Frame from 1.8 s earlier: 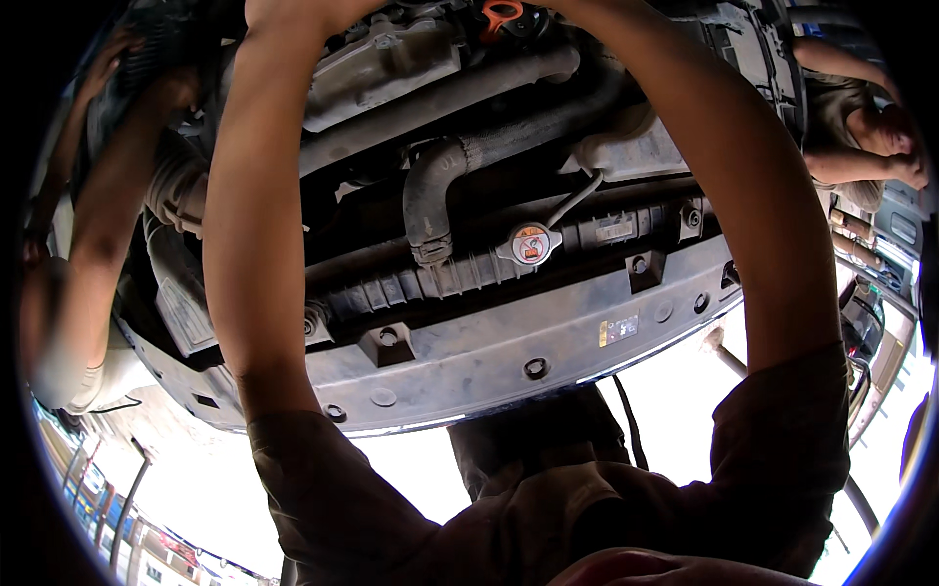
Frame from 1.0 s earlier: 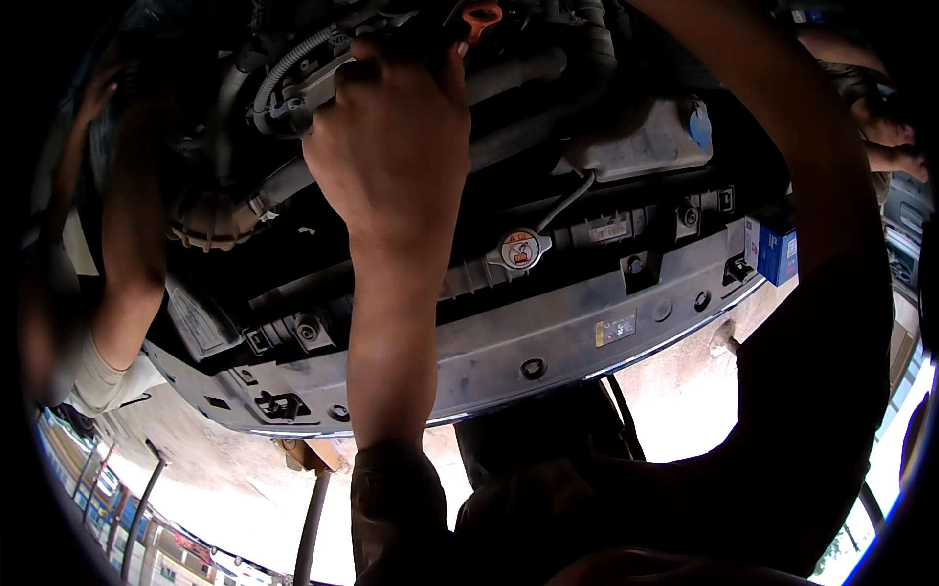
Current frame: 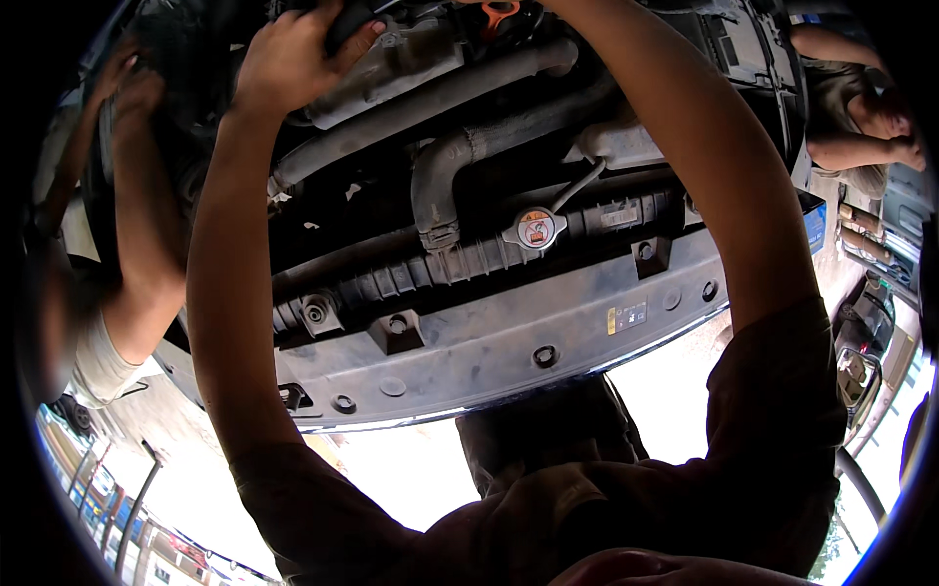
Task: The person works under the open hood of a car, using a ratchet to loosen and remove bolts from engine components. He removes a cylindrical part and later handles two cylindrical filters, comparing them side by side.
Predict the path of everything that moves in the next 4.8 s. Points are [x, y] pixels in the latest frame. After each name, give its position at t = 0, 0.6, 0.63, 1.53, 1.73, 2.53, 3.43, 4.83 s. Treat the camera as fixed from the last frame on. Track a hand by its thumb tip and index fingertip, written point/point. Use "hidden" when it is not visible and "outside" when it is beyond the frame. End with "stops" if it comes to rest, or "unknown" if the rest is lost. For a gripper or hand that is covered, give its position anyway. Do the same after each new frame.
ratchet wrench with dark handle: [355, 18] [445, 18] [451, 14] [427, 17] outside outside [461, 18] [462, 19]
left hand: [374, 31]/[338, 5] [471, 46]/[422, 65] [474, 45]/[423, 66] [429, 37]/[383, 71] [371, 7]/[324, 5] outside [470, 75]/[415, 57] [488, 56]/[422, 77]

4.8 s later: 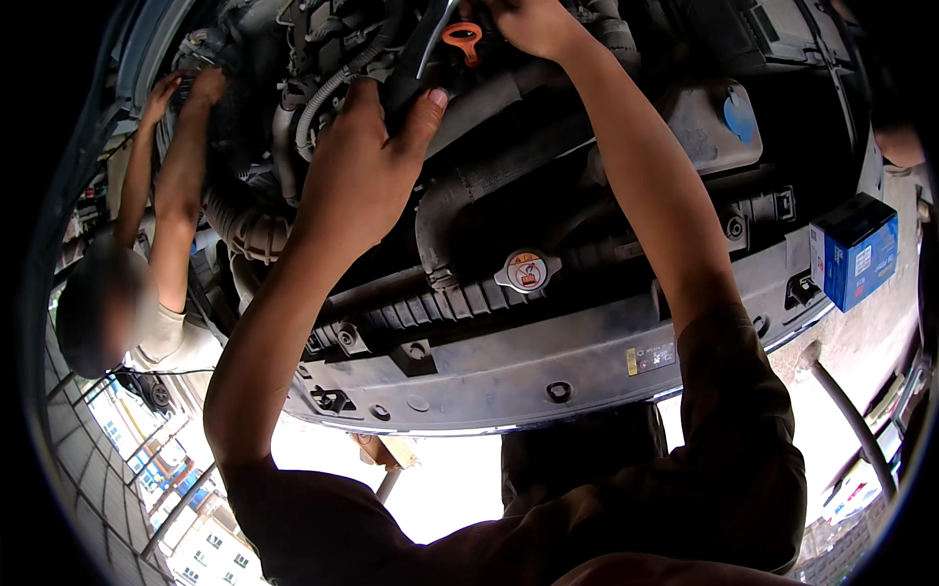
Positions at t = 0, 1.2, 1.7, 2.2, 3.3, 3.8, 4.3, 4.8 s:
ratchet wrench with dark handle: [415, 66] [344, 31] [538, 59] [578, 41] [361, 69] [365, 28] [403, 371] [437, 395]
left hand: [446, 100]/[398, 130] [339, 51]/[315, 28] [619, 94]/[582, 91] [673, 69]/[624, 63] outside/[412, 24] outside [468, 378]/[424, 326] [478, 390]/[460, 375]
right hand: outside outside [447, 19]/outside [463, 11]/[464, 1] outside [463, 2]/outside [461, 1]/outside outside

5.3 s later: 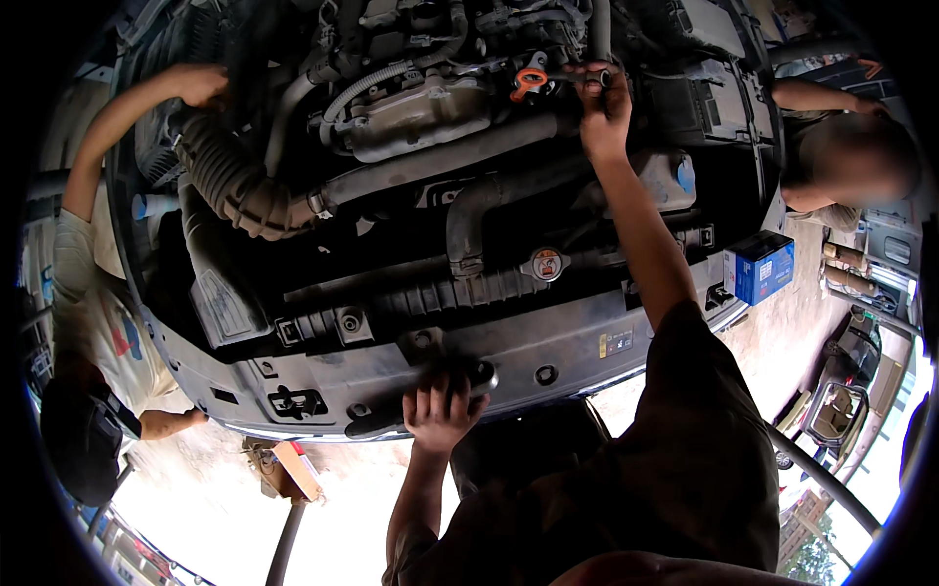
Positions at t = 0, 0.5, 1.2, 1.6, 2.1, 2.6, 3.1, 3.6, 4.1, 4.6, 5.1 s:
three-jaw oil filter wrench with extension bar: [599, 78] [589, 63] [567, 85] [532, 59] hidden hidden hidden hidden [538, 74] [544, 80] [580, 62]
left hand: [482, 388]/[459, 372] [483, 389]/[452, 370] [477, 385]/[448, 369] [469, 381]/[443, 365] [461, 376]/[437, 358] [467, 377]/[439, 359] stops
right hand: [582, 74]/[584, 67] [575, 59]/[577, 49] [562, 87]/[559, 73] [529, 72]/[534, 76] [500, 58]/[531, 66] [501, 55]/[520, 58] [520, 70]/[522, 69] [541, 82]/[538, 67] [555, 84]/[554, 65] [581, 84]/[586, 64] [639, 83]/[632, 76]

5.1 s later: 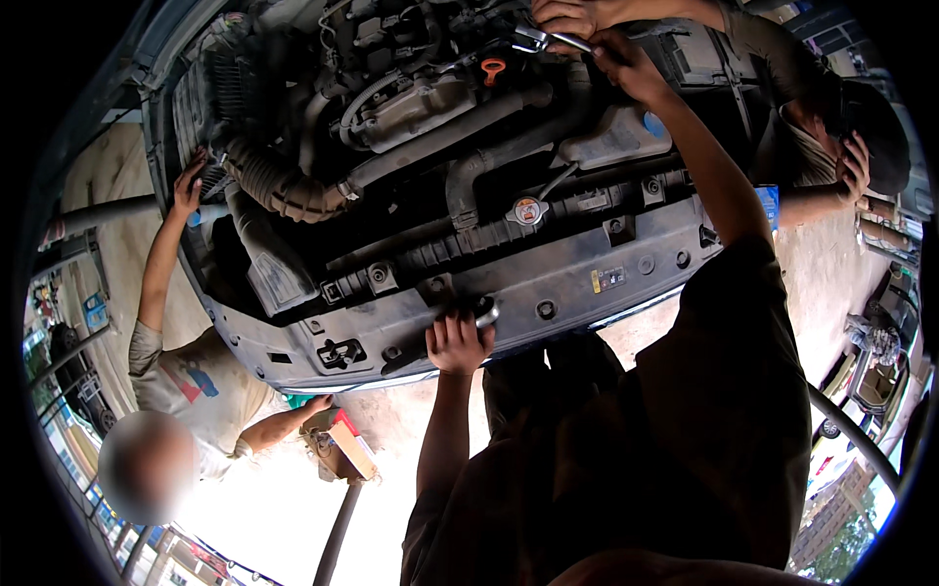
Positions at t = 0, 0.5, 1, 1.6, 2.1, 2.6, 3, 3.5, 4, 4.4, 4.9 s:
ratchet wrench with dark handle: [437, 335] [463, 308] [480, 310] [632, 363] [569, 366] hidden hidden hidden hidden hidden hidden
three-jaw oil filter wrench with extension bar: [547, 40] [671, 188] [617, 334] [663, 357] [592, 352] [596, 341] [596, 341] hidden hidden hidden hidden
left hand: [489, 319]/[465, 303] [476, 307]/[457, 293] [495, 316]/[479, 297] [653, 342]/[653, 325] [438, 186]/[408, 160] [449, 221]/[427, 199] [517, 254]/[509, 234] [484, 51]/[473, 48] [490, 71]/[459, 63] [494, 73]/[449, 55] [486, 64]/[445, 55]
right hand: [596, 48]/[591, 43] [697, 220]/[678, 212] [614, 358]/[599, 356] [641, 370]/[631, 371] [585, 353]/[574, 355] [594, 370]/[595, 369] [737, 267]/[746, 260] [597, 237]/[605, 214] [595, 239]/[601, 219] stops

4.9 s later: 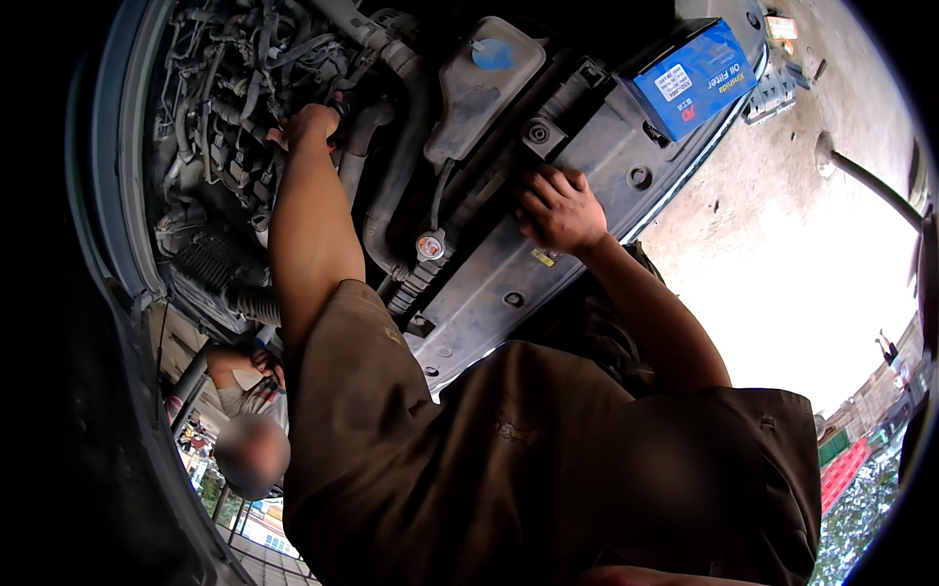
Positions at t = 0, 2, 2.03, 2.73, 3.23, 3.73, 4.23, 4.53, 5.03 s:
left hand: [340, 97]/[309, 116] [332, 120]/[315, 122] [334, 118]/[315, 119] [331, 118]/[311, 119] [361, 100]/[324, 102] [332, 114]/[315, 99] [330, 90]/[319, 93] [332, 92]/[322, 91] [346, 124]/[330, 96]

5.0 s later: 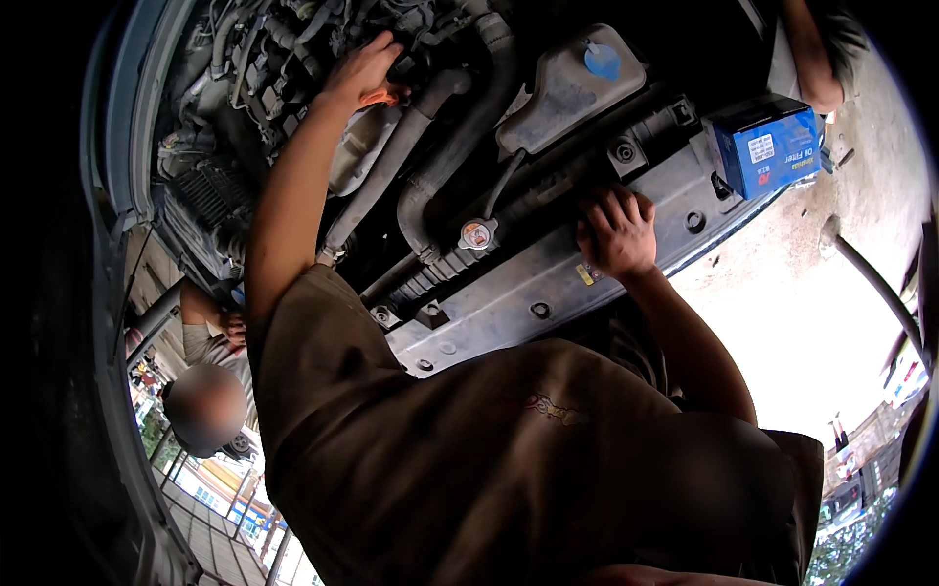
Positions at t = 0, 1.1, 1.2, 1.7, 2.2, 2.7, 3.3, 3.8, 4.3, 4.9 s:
left hand: [407, 83]/[396, 50] [367, 284]/[354, 282] [362, 277]/[351, 275] [400, 288]/[376, 288] [400, 290]/[389, 288] stops
right hand: [583, 224]/[580, 197] [600, 200]/[599, 178] [602, 198]/[600, 176] [591, 202]/[589, 177] [403, 42]/[396, 37] [418, 49]/[411, 44] [421, 50]/[416, 35] [438, 68]/[414, 41] [400, 9]/[390, 11] outside/[396, 3]

